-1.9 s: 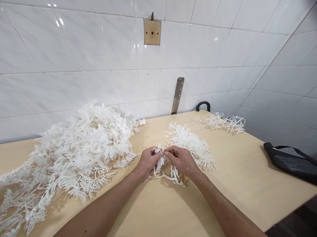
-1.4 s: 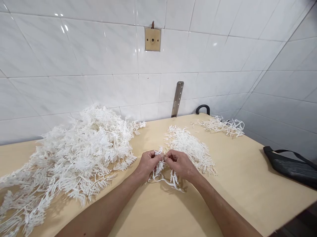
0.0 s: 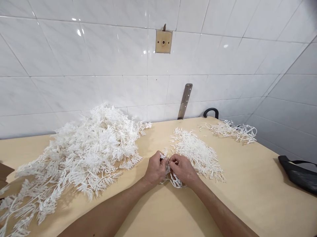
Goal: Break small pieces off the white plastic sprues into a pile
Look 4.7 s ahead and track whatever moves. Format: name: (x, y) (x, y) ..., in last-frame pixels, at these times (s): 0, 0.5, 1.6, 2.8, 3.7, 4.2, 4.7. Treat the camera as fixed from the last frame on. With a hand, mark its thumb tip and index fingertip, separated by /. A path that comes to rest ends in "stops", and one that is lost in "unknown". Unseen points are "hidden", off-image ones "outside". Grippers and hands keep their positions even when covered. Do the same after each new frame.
white plastic branched sprue: (167, 171) (167, 171) (165, 167) (170, 169) (169, 176) (176, 174) (176, 173)
left hand: (168, 158)/(163, 162) (168, 156)/(163, 160) (168, 152)/(164, 156) (174, 158)/(169, 157) (180, 167)/(175, 165) (175, 165)/(169, 152) (167, 164)/(169, 160)
right hand: (171, 162)/(171, 166) (171, 161)/(171, 164) (169, 161)/(167, 160) (184, 150)/(184, 151) (176, 161)/(172, 158) (176, 157)/(174, 157) (174, 156)/(172, 156)

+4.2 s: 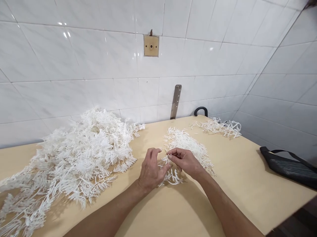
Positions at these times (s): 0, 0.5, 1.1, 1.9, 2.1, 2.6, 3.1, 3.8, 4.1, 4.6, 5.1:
white plastic branched sprue: (170, 172) (170, 172) (170, 176) (166, 175) (166, 175) (166, 176) (164, 177) (163, 179) stops
left hand: (168, 164)/(162, 152) (161, 164)/(163, 159) (165, 167)/(166, 161) (160, 166)/(164, 159) (161, 163)/(165, 158) (161, 168)/(166, 160) (162, 163)/(165, 158) (161, 164)/(163, 162) (160, 164)/(162, 162) (163, 163)/(164, 164) (163, 162)/(164, 163)

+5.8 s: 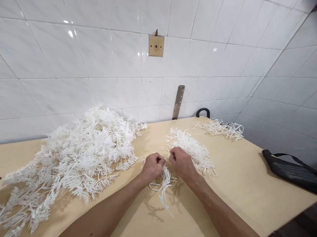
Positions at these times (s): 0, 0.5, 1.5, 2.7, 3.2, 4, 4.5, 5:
left hand: (163, 161)/(163, 164) (169, 157)/(167, 159) (163, 161)/(163, 163) (170, 157)/(166, 161) (170, 157)/(165, 161) (170, 157)/(165, 161) (167, 153)/(163, 158) (167, 154)/(164, 158)
right hand: (174, 153)/(171, 155) (171, 152)/(168, 154) (170, 159)/(169, 162) (171, 154)/(168, 156) (171, 157)/(167, 160) (185, 146)/(185, 149) (168, 155)/(166, 155) (168, 157)/(166, 159)

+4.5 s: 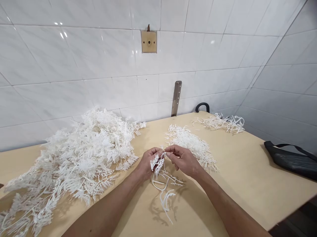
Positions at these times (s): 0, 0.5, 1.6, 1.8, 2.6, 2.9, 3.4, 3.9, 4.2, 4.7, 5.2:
left hand: (166, 151)/(162, 156) (166, 152)/(163, 156) (169, 157)/(165, 155) (168, 153)/(165, 159) (170, 156)/(167, 158) (169, 155)/(167, 158) (166, 156)/(164, 158) (170, 156)/(167, 159) (168, 154)/(166, 158) (168, 156)/(167, 157) (165, 155)/(167, 157)
right hand: (167, 153)/(165, 153) (167, 155)/(165, 157) (169, 152)/(169, 156) (169, 152)/(170, 153) (169, 153)/(170, 160) (170, 155)/(170, 159) (169, 157)/(167, 161) (175, 151)/(175, 153) (178, 148)/(177, 145) (169, 155)/(168, 157) (169, 155)/(167, 155)

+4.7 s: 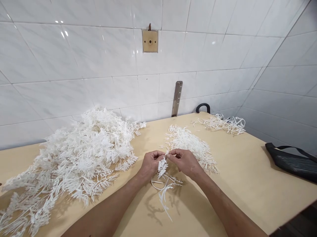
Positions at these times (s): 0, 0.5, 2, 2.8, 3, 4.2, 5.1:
left hand: (168, 156)/(167, 158) (165, 155)/(166, 158) (164, 157)/(166, 158) (168, 160)/(167, 164) (165, 158)/(166, 161) (161, 148)/(159, 152) (160, 147)/(159, 150)
right hand: (169, 155)/(168, 158) (169, 155)/(167, 156) (167, 154)/(165, 156) (180, 147)/(179, 147) (169, 153)/(169, 155) (177, 146)/(178, 149) (161, 161)/(163, 164)

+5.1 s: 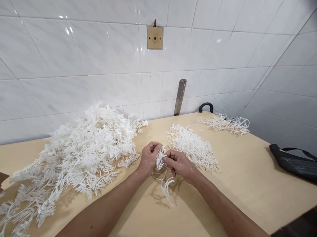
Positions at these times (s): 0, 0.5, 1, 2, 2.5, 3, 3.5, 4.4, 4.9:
white plastic branched sprue: (162, 171) (166, 170) (165, 169) (164, 165) (164, 165) (163, 165) (164, 165) (166, 168) (168, 169)
left hand: (163, 145)/(161, 148) (166, 151)/(163, 143) (161, 152)/(168, 151) (163, 145)/(162, 150) (161, 144)/(159, 151) (160, 143)/(158, 149) (161, 144)/(160, 150) (166, 148)/(161, 153) (168, 152)/(164, 154)
right hand: (163, 158)/(165, 162) (168, 153)/(172, 158) (169, 151)/(173, 157) (169, 151)/(167, 152) (170, 152)/(168, 152) (169, 152)/(169, 159) (169, 151)/(169, 158) (168, 154)/(170, 159) (169, 151)/(170, 156)

